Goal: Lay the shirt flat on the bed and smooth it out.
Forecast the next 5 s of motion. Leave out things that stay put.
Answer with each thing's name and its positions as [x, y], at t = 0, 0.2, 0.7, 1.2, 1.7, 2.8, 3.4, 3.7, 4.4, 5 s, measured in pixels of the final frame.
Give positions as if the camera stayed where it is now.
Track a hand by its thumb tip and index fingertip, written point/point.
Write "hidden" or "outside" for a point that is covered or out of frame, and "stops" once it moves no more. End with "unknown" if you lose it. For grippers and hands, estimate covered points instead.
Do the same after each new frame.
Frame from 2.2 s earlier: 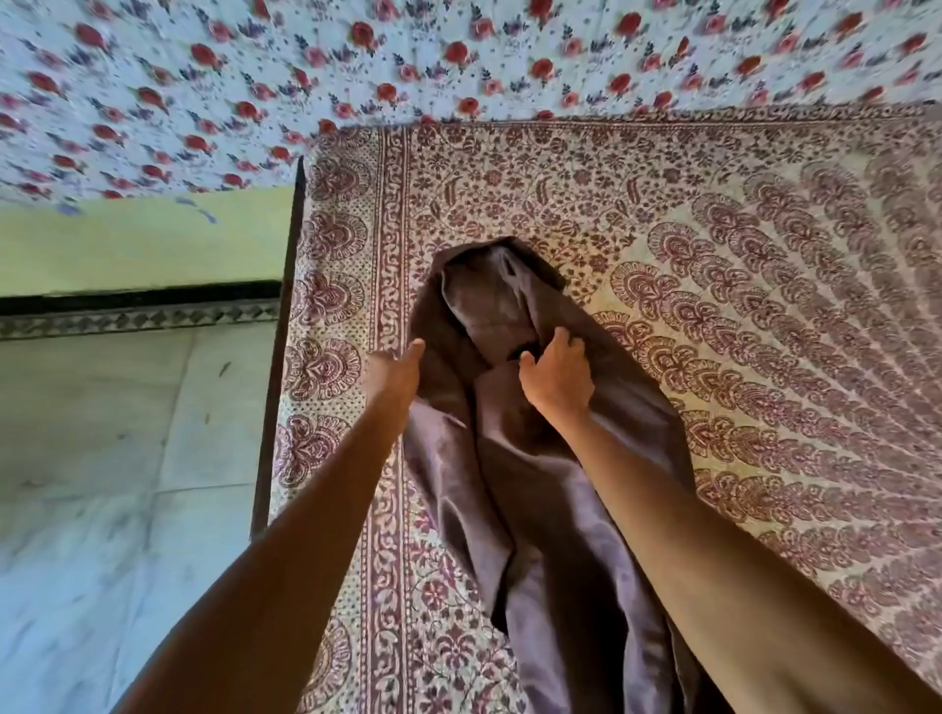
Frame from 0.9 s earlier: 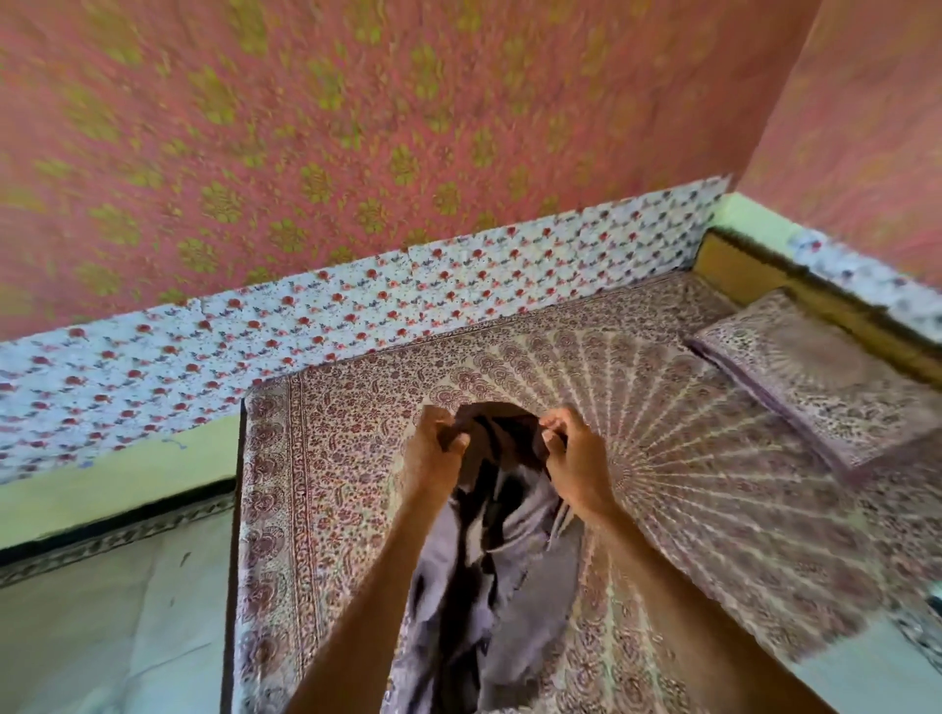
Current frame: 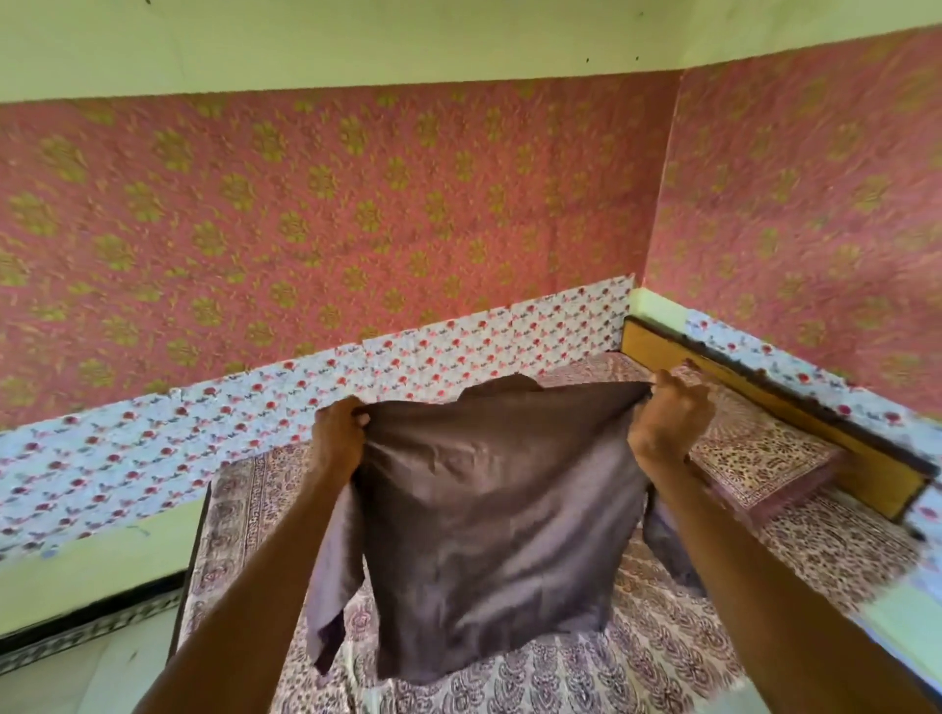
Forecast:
dark brown long-sleeved shirt: [493, 523] [511, 538] [512, 533] [505, 536] [505, 540] [501, 521] [487, 505] [475, 507] [471, 513] [472, 521]
left hand: [353, 415]/[363, 412] [367, 450]/[386, 427] [386, 482]/[387, 452] [430, 484]/[431, 485] [443, 476]/[438, 469] [471, 462]/[465, 449] [451, 445]/[441, 457] [428, 447]/[421, 453] [397, 461]/[393, 472] [378, 485]/[370, 488]
right hand: [670, 402]/[662, 394] [687, 438]/[682, 417] [660, 452]/[663, 444] [586, 474]/[592, 483] [546, 472]/[559, 463] [536, 459]/[536, 454] [507, 433]/[513, 444] [485, 429]/[487, 433] [481, 452]/[481, 448] [451, 476]/[459, 464]

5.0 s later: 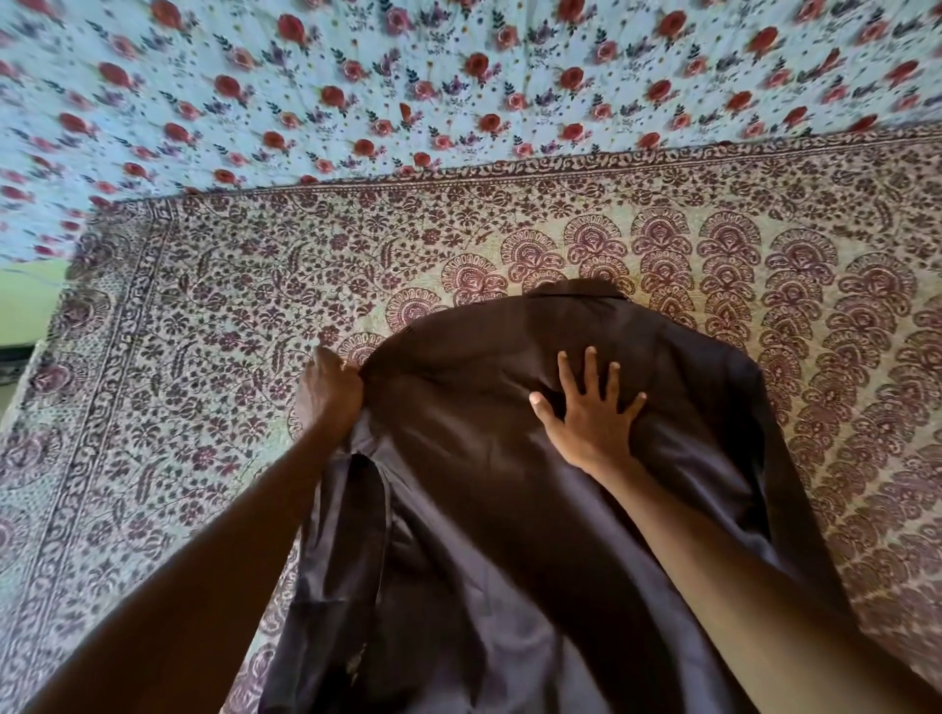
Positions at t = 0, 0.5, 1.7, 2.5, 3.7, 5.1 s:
dark brown long-sleeved shirt: [552, 537] [557, 536] [590, 515] [588, 508] [580, 507] [578, 519]
left hand: [350, 366]/[334, 364] [563, 400]/[529, 360] [704, 379]/[665, 330] [519, 309]/[501, 288] [545, 337]/[544, 324] [544, 325]/[515, 341]
right hand: [534, 393]/[563, 355] [644, 377]/[671, 352] [834, 383]/[835, 376] [644, 352]/[679, 319] [546, 347]/[590, 306] [540, 376]/[592, 337]

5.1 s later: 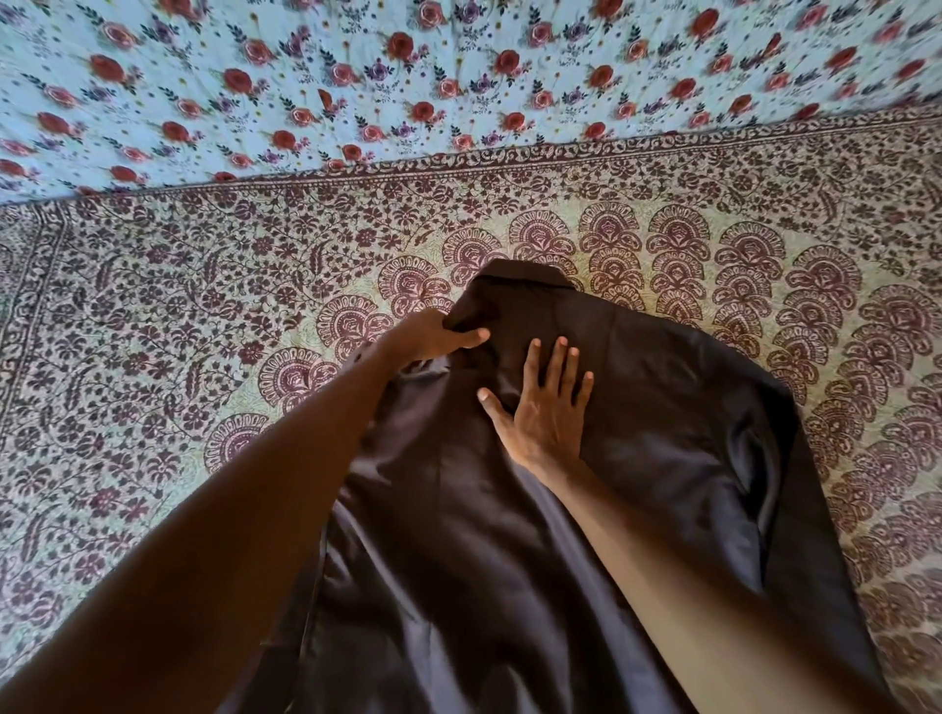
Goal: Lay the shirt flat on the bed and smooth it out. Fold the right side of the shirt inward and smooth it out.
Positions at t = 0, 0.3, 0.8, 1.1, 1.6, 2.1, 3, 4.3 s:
dark brown long-sleeved shirt: [530, 545] [522, 542] [530, 542] [527, 540] [525, 538] [514, 540] outside outside
left hand: [487, 335]/[458, 352] [389, 365]/[365, 345] [345, 349]/[325, 340] [373, 344]/[380, 320] [367, 326]/[350, 340] [320, 344]/[310, 307] outside/[149, 707] outside
right hand: [485, 390]/[540, 345] [462, 395]/[489, 341] [459, 379]/[481, 335] [457, 362]/[474, 310] [443, 360]/[463, 308] [403, 374]/[428, 331] outside outside

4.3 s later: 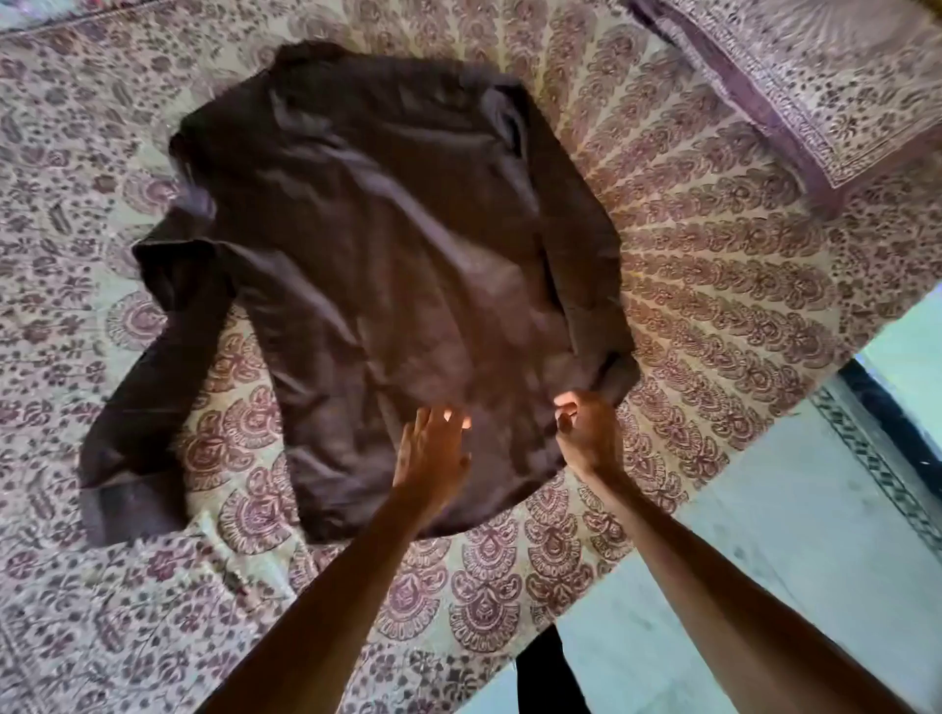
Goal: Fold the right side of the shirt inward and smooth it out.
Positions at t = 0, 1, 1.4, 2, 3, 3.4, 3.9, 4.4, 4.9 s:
dark brown long-sleeved shirt: [405, 294] [457, 277] [464, 274] [460, 234] [434, 204] [422, 196] [443, 166] [481, 137] [500, 130]
left hand: [465, 462]/[463, 429] [593, 415]/[589, 405] [562, 285]/[566, 280] [549, 175]/[518, 165] [493, 96]/[484, 82] [509, 100]/[488, 78] [551, 106]/[547, 79] [632, 139]/[628, 103] [653, 132]/[647, 88]
right hand: [563, 414]/[558, 406] [642, 342]/[665, 341] [659, 264]/[657, 266] [686, 183]/[712, 171] [559, 93]/[569, 94] [568, 79]/[571, 70] [678, 124]/[686, 113] [711, 136]/[726, 126] [750, 105]/[777, 98]

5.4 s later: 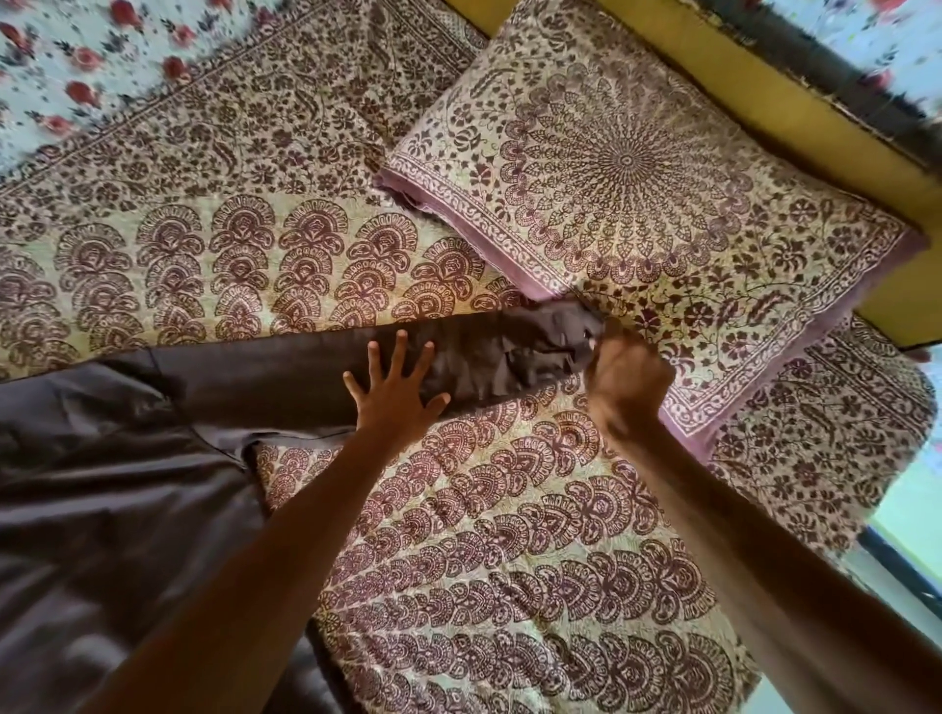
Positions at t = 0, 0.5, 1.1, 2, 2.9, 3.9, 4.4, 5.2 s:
dark brown long-sleeved shirt: [81, 589] [24, 638] [29, 657] [30, 623] [125, 589] outside outside outside
left hand: [450, 393]/[430, 341] [332, 376]/[322, 337] [214, 430]/[162, 396] [275, 436]/[266, 359] [426, 395]/[401, 341] outside outside outside
right hand: [587, 322]/[608, 349] [530, 329]/[545, 300] [260, 410]/[271, 364] [421, 368]/[448, 329] [531, 364]/[543, 332] outside outside outside

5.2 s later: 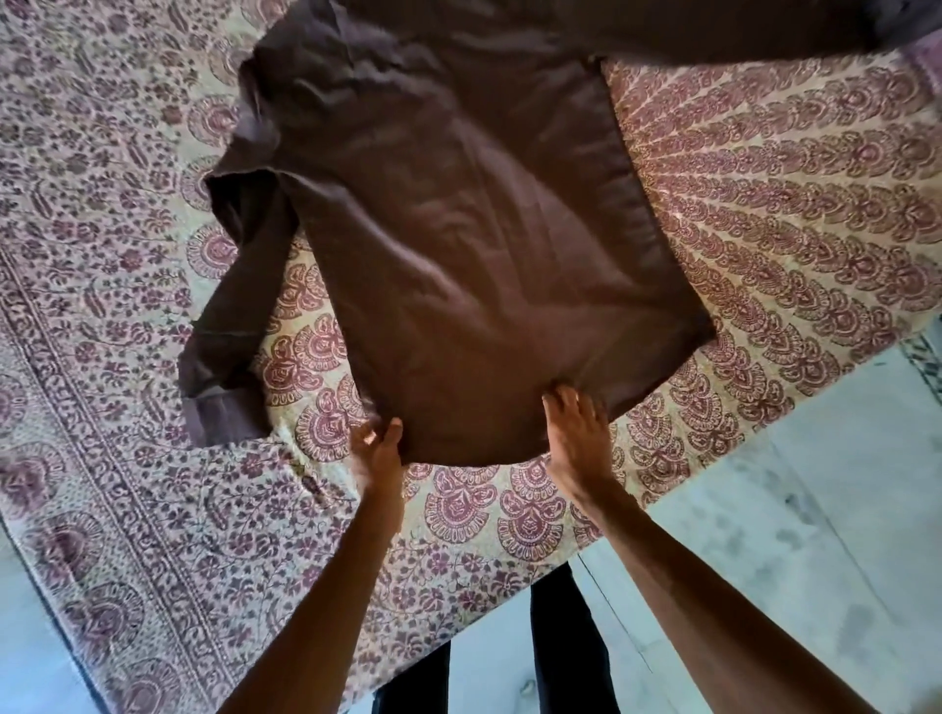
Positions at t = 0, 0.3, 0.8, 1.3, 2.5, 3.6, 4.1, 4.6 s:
dark brown long-sleeved shirt: [471, 213] [473, 214] [469, 223] [472, 222] [487, 230] [487, 225] [485, 220] [478, 226]
left hand: [398, 422]/[385, 421] [393, 435]/[390, 434] [383, 443]/[386, 447] [384, 445]/[387, 454] [514, 380]/[506, 381] [531, 381]/[527, 386] [565, 431]/[561, 425] [544, 400]/[537, 403]
right hand: [558, 460]/[552, 401] [520, 476]/[531, 408] [565, 435]/[555, 419] [585, 430]/[568, 419] [569, 439]/[565, 437] [582, 417]/[595, 417] [651, 409]/[663, 396] [691, 350]/[693, 342]

